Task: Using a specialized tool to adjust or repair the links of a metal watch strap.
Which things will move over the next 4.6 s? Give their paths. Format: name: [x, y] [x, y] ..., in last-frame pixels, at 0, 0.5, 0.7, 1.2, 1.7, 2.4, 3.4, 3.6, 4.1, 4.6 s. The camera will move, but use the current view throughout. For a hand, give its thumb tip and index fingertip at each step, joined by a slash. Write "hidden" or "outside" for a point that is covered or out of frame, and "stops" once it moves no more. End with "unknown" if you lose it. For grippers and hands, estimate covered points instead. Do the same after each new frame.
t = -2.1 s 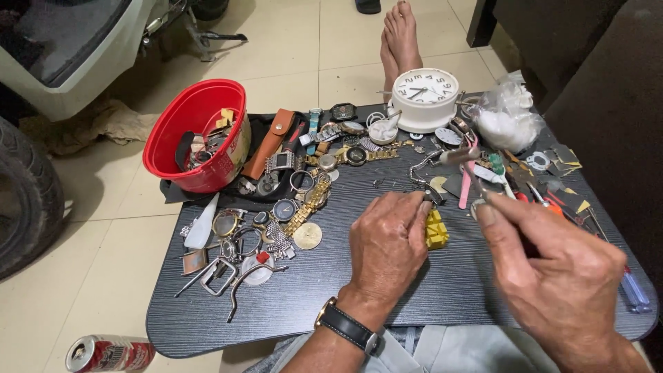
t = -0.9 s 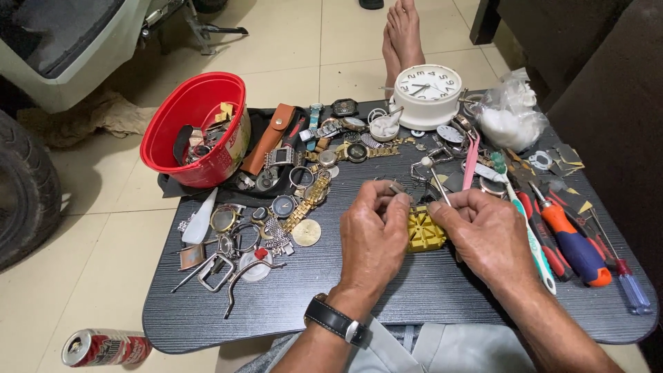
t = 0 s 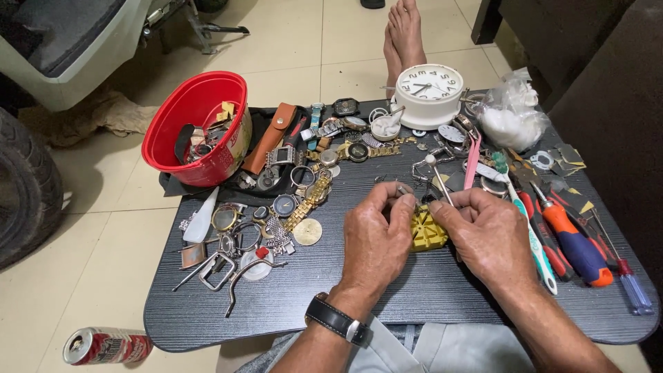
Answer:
small watchmaker's hammer: [443, 191] [444, 191] [445, 190] [445, 191] [444, 191] [444, 190] [444, 191] [444, 191] [444, 191] [457, 196]
yellow watch band holder block: [426, 229] [428, 229] [428, 229] [428, 229] [429, 228] [426, 229] [426, 229] [427, 229] [438, 234] [442, 225]
small metal pin punch: [401, 190] [402, 190] [401, 189] [404, 191] [410, 192] [401, 191] [401, 191] [402, 192] [423, 191] [432, 193]
left hand: [403, 200]/[412, 196] [405, 201]/[412, 197] [404, 200]/[411, 197] [406, 201]/[412, 196] [405, 197]/[412, 193] [403, 201]/[410, 196] [403, 201]/[409, 196] [404, 200]/[410, 196] [421, 197]/[425, 194] [429, 205]/[432, 197]
right hand: [440, 214]/[445, 211] [440, 213]/[446, 208] [440, 213]/[446, 210] [440, 213]/[445, 210] [440, 214]/[445, 209] [440, 213]/[445, 209] [442, 212]/[447, 209] [442, 212]/[447, 209] [443, 211]/[445, 206] [459, 222]/[462, 215]

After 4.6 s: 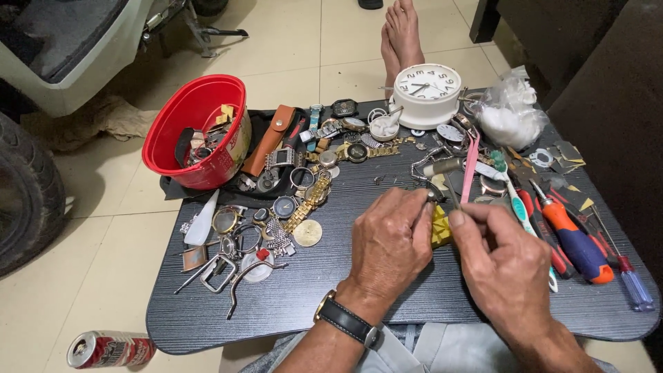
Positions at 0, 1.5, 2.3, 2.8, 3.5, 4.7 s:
yellow watch band holder block: [439, 226] [423, 228] stops
dark metal watch strap: [435, 196] [395, 219] [399, 233] stops
small metal pin punch: [429, 194] hidden hidden [396, 199] [389, 194] [396, 197]
left hand: [426, 206]/[429, 199] [390, 236]/[398, 201] [385, 207]/[387, 185] [410, 206]/[407, 203] [400, 200]/[402, 201] [407, 203]/[407, 203]
right hand: [457, 223]/[460, 216] [448, 226]/[457, 236] stops

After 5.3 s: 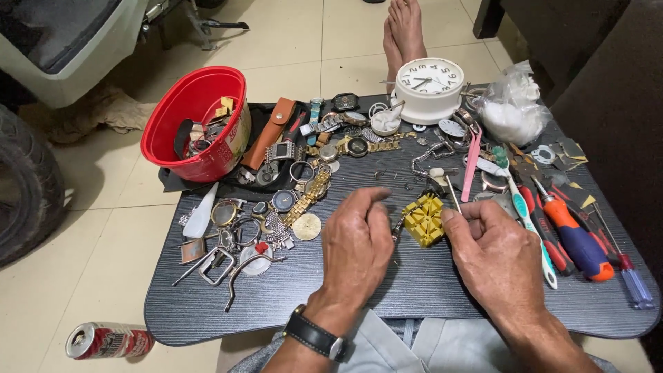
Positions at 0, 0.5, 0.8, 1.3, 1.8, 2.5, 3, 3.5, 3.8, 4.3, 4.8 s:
small watchmaker's hammer: [456, 202] [454, 201] [478, 193] [482, 191] [479, 188] [471, 190] [471, 191] [470, 190] [464, 190] stops
yellow watch band holder block: [425, 220] [422, 219] [432, 221] [441, 224] [444, 220] [437, 207] [435, 209] [436, 213] [433, 221] [435, 234] [434, 235]
dark metal watch strap: [398, 227] [395, 213] [417, 196] [432, 191] [432, 189] [439, 211] [435, 206] [431, 193] [430, 195] [428, 200] [428, 202]
left hand: [377, 208]/[387, 193] [383, 216]/[380, 223] [410, 206]/[411, 209] [428, 219]/[428, 221] [427, 217]/[427, 215] [438, 221]/[437, 214] [429, 213]/[431, 212] [430, 213]/[427, 215] [422, 208]/[419, 210] [419, 211]/[417, 209] [418, 208]/[422, 207]
right hand: [450, 217]/[459, 227] [447, 217]/[458, 229] [450, 204]/[446, 215] [452, 206]/[450, 198] [454, 205]/[447, 194] [451, 204]/[444, 205] [451, 214]/[442, 203] [448, 206]/[442, 209] [445, 207]/[440, 209] [441, 211]/[441, 213] [445, 211]/[440, 205]

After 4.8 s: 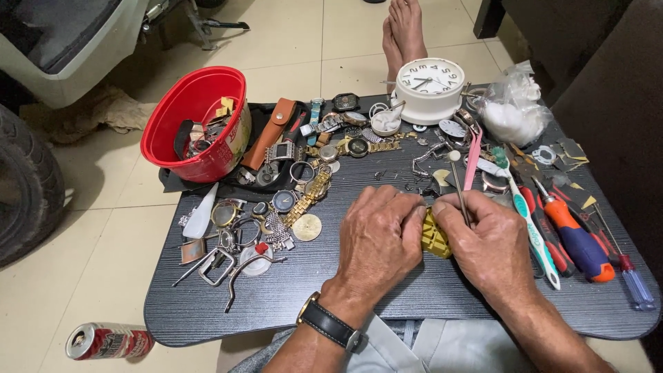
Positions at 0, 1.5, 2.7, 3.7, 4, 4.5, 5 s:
small metal pin punch: hidden [399, 183] [396, 183] [401, 184] [412, 184] [418, 184] [421, 186]
left hand: [419, 208]/[422, 208] [407, 188]/[412, 185] [410, 190]/[405, 187] [407, 187]/[408, 187] [419, 188]/[418, 185] [424, 198]/[423, 203] [426, 201]/[423, 206]

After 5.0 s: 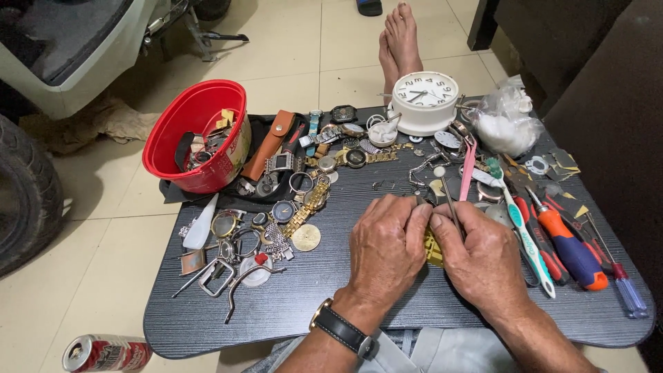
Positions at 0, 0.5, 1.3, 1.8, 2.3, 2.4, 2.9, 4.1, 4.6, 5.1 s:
small watchmaker's hammer: [451, 204] [450, 205] [463, 205] [458, 204] [462, 197] [459, 198] [462, 198] [453, 210] [439, 216] [439, 216]
dark metal watch strap: [429, 203] [428, 203] [432, 202] [432, 202] [432, 200] [431, 201] [431, 201] [432, 207] [423, 208] [408, 203]
right hand: [439, 223]/[437, 223] [438, 223]/[436, 224] [467, 230]/[468, 227] [476, 228]/[474, 221] [483, 218]/[480, 208] [476, 226]/[473, 218] [482, 223]/[479, 220] [448, 229]/[460, 222] [435, 239]/[443, 246] [434, 230]/[438, 237]

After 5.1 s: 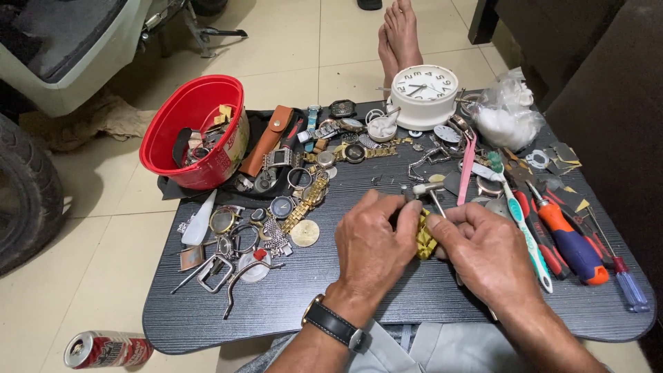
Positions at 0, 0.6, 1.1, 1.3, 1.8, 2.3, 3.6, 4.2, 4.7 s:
small watchmaker's hammer: [440, 210] [462, 190] [465, 192] [464, 192] [467, 190] [462, 192] [463, 191] [452, 194] [449, 193]
dark metal watch strap: [408, 197] [422, 204] [416, 210] [419, 210] [427, 209] [419, 202] stops
left hand: [411, 205]/[410, 216] [416, 213]/[420, 209] [407, 216]/[403, 226] [407, 202]/[407, 209] [416, 213]/[420, 211] [403, 204]/[409, 201] stops
right hand: [435, 224]/[439, 231] [426, 210]/[426, 204] [440, 201]/[439, 210] [438, 196]/[439, 205] [438, 195]/[439, 205] [433, 195]/[432, 205] [445, 208]/[439, 198] [427, 214]/[435, 184] [429, 205]/[432, 181]

